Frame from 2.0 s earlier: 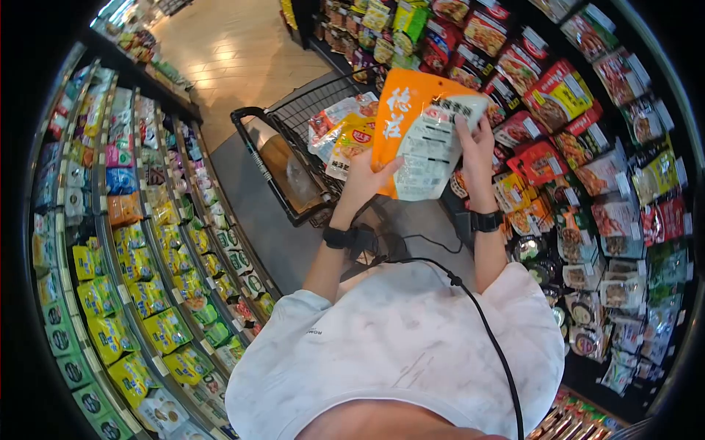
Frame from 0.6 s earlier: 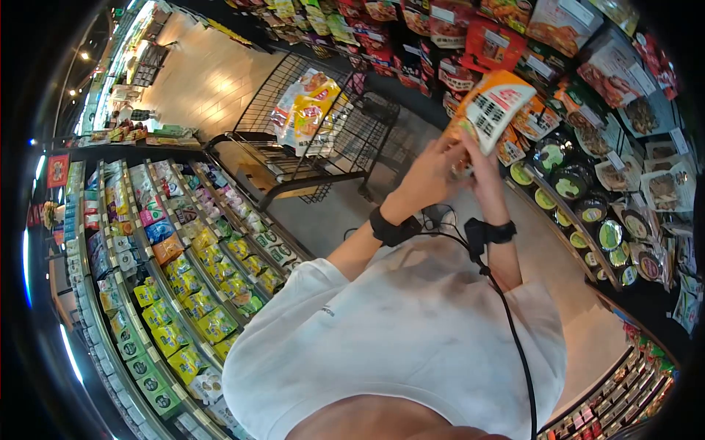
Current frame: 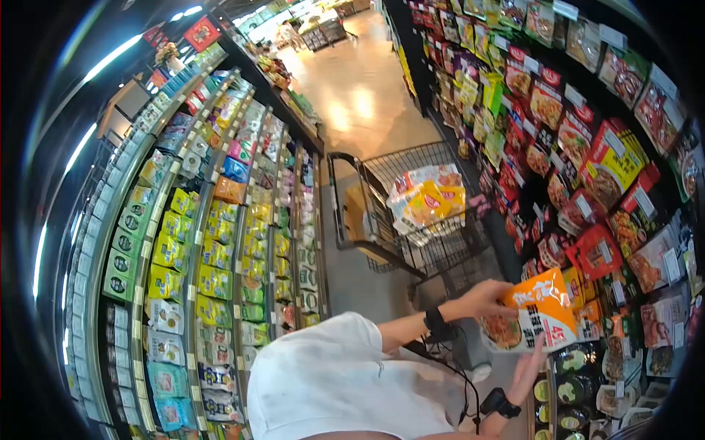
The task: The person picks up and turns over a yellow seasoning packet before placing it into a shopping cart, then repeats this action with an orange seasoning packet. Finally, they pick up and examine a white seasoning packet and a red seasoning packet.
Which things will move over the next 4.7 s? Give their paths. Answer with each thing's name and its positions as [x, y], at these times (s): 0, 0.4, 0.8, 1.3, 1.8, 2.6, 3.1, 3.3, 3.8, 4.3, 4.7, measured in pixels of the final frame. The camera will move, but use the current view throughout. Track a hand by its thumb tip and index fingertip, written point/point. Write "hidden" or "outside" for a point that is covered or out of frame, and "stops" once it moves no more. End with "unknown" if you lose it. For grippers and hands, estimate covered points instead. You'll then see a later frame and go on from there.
orange and white seasoning packet: [531, 313] [556, 349] [556, 352] [570, 339] [575, 334] [575, 332] [581, 328] [584, 324] [579, 321] stops
left hand: [515, 314]/[516, 296] [550, 338]/[552, 325] [544, 348]/[543, 343] [562, 333]/[558, 336] [570, 325]/[565, 329] [573, 319]/[563, 326] [578, 316]/[569, 316] [571, 325]/[566, 323] [571, 330]/[574, 332] [611, 425]/[634, 416] outside
right hand: [540, 336]/[543, 327] [567, 355]/[572, 348] [568, 361]/[568, 358] [570, 348]/[573, 348] [576, 342]/[579, 342] [576, 340]/[579, 340] [580, 336]/[582, 336] [583, 334]/[583, 336] [572, 344]/[571, 341] [574, 339]/[569, 336] [571, 337]/[566, 334]

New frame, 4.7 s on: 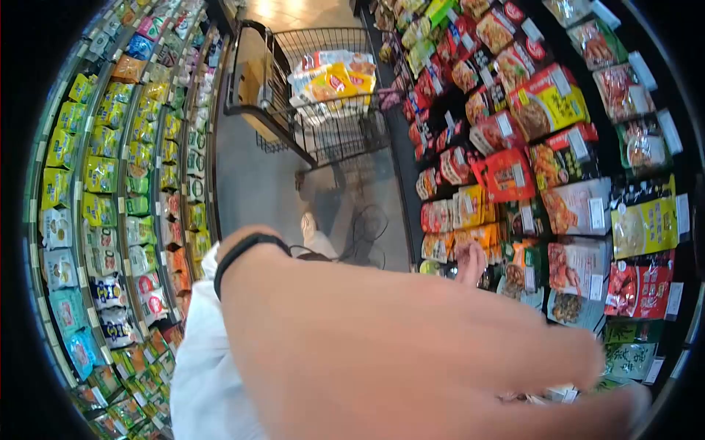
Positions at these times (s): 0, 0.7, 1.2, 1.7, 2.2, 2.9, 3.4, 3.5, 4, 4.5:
yellow seasoning packet: [327, 90] [327, 90] [327, 90] [324, 97] [350, 62] [346, 106] [410, 148] [416, 159] [432, 208] [452, 208]
left hand: [512, 414]/[586, 405] [228, 77]/[210, 76] [240, 85]/[227, 89] [235, 89]/[220, 97] [242, 64]/[213, 72] [350, 105]/[361, 100] [413, 130]/[417, 129] [421, 142]/[423, 139] [425, 200]/[423, 197] [439, 199]/[437, 196]
right hand: [474, 245]/[468, 241] [345, 109]/[339, 112] [345, 24]/[339, 26] [338, 86]/[346, 82] [345, 55]/[350, 54] [373, 98]/[376, 91] [423, 158]/[431, 154] [430, 168]/[433, 165] [440, 216]/[441, 217] [457, 215]/[458, 219]

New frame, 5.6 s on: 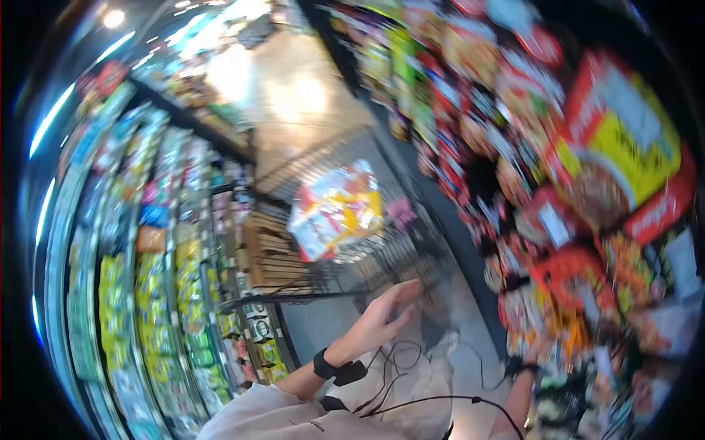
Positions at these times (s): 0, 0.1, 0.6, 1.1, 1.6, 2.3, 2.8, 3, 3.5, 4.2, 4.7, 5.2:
white tomato beef seasoning packet: [349, 181] [349, 181] [349, 181] [349, 181] [349, 181] [346, 183] [331, 159] [334, 214] [430, 410] [583, 429] [609, 411] [639, 408]
left hand: [413, 312]/[416, 284] [359, 303]/[359, 275] [220, 284]/[213, 276] [227, 263]/[218, 258] [223, 259]/[226, 260] [226, 264]/[229, 264] [226, 259]/[229, 262] [227, 260]/[228, 260] [229, 255]/[211, 253] [333, 303]/[331, 276] unknown
right hand: [539, 328]/[542, 325] [539, 329]/[539, 327] [456, 315]/[455, 312] [330, 274]/[328, 273] [335, 159]/[333, 160] [341, 189]/[346, 178] [316, 159]/[330, 150] [311, 216]/[328, 205] outside outside unknown

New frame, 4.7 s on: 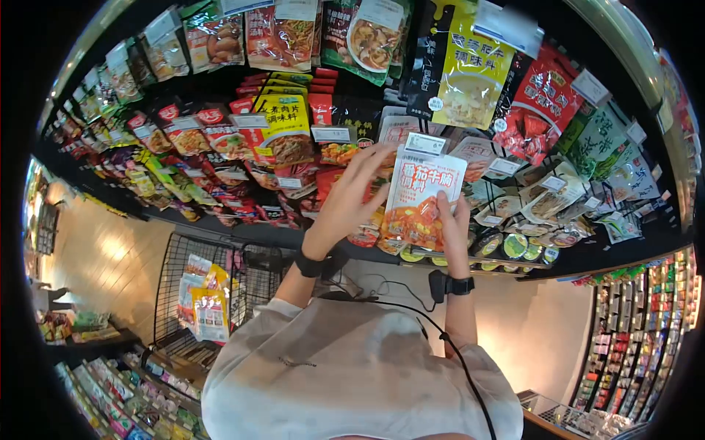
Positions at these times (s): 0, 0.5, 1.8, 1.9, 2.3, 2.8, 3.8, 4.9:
white tomato beef seasoning packet: [422, 202] [417, 180] [409, 148] stops
left hand: [384, 185]/[388, 148] [406, 156]/[416, 125] [365, 199]/[370, 189] [348, 210]/[351, 199] [254, 301]/[252, 294] [214, 403]/[208, 401] [197, 396]/[202, 397] [195, 396]/[199, 399]
right hand: [442, 193]/[440, 188] [431, 181]/[432, 176] [432, 166]/[436, 162] [436, 179]/[441, 170] [438, 226]/[431, 225] [325, 257]/[319, 261] [143, 325]/[147, 327] [176, 272]/[183, 265]

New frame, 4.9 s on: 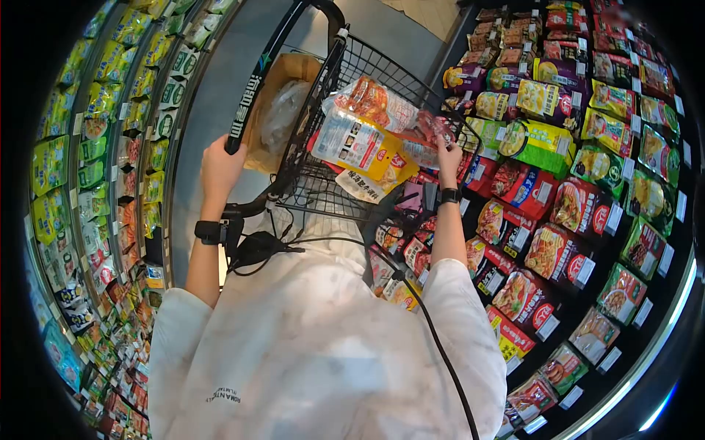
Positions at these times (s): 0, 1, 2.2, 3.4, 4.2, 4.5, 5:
white and red seasoning packet: [427, 134] [394, 132] [396, 132] [457, 343] [413, 415] [414, 412] [422, 414]
black wire shopping cart: [352, 132] [352, 133] [354, 123] [347, 97] [360, 96] [353, 95] [353, 95]
left hand: [242, 143]/[235, 142] [244, 136]/[237, 138] [246, 131]/[238, 130] [258, 77]/[252, 83] [353, 171]/[343, 138] [419, 291]/[427, 277] [436, 341]/[441, 334]
right hand: [438, 135]/[441, 142] [383, 146]/[393, 140] [380, 141]/[393, 114] [472, 333]/[468, 310] [411, 418]/[412, 411] [416, 413]/[416, 409] [421, 417]/[422, 414]

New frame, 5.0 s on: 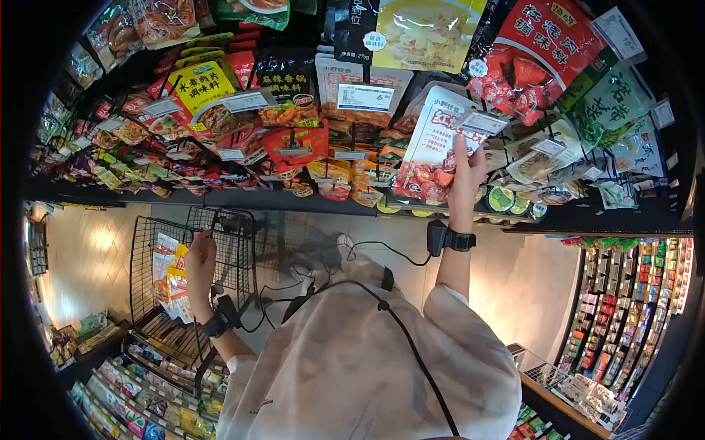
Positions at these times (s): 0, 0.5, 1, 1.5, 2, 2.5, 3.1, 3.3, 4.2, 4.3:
white and red seasoning packet: [439, 146] [435, 113] [444, 114] stops
white tomato beef seasoning packet: [182, 320] [182, 320] [182, 320] [182, 320] [182, 320] [193, 303] [181, 307] [163, 299] [180, 356] [210, 339]
left hand: [211, 243]/[208, 233] [207, 253]/[203, 244] [180, 387]/[173, 372] outside [159, 436]/[148, 428] [154, 414]/[151, 409] [159, 417]/[155, 411] [161, 417]/[158, 411] [177, 356]/[176, 342] [205, 343]/[206, 329]
right hand: [462, 139]/[464, 129] [455, 128]/[469, 122] [355, 174]/[357, 164] [172, 328]/[170, 324] [165, 319]/[168, 317] [197, 303]/[191, 292] [183, 299]/[180, 293] [165, 295]/[159, 287] [211, 338]/[198, 319] [257, 329]/[244, 311]

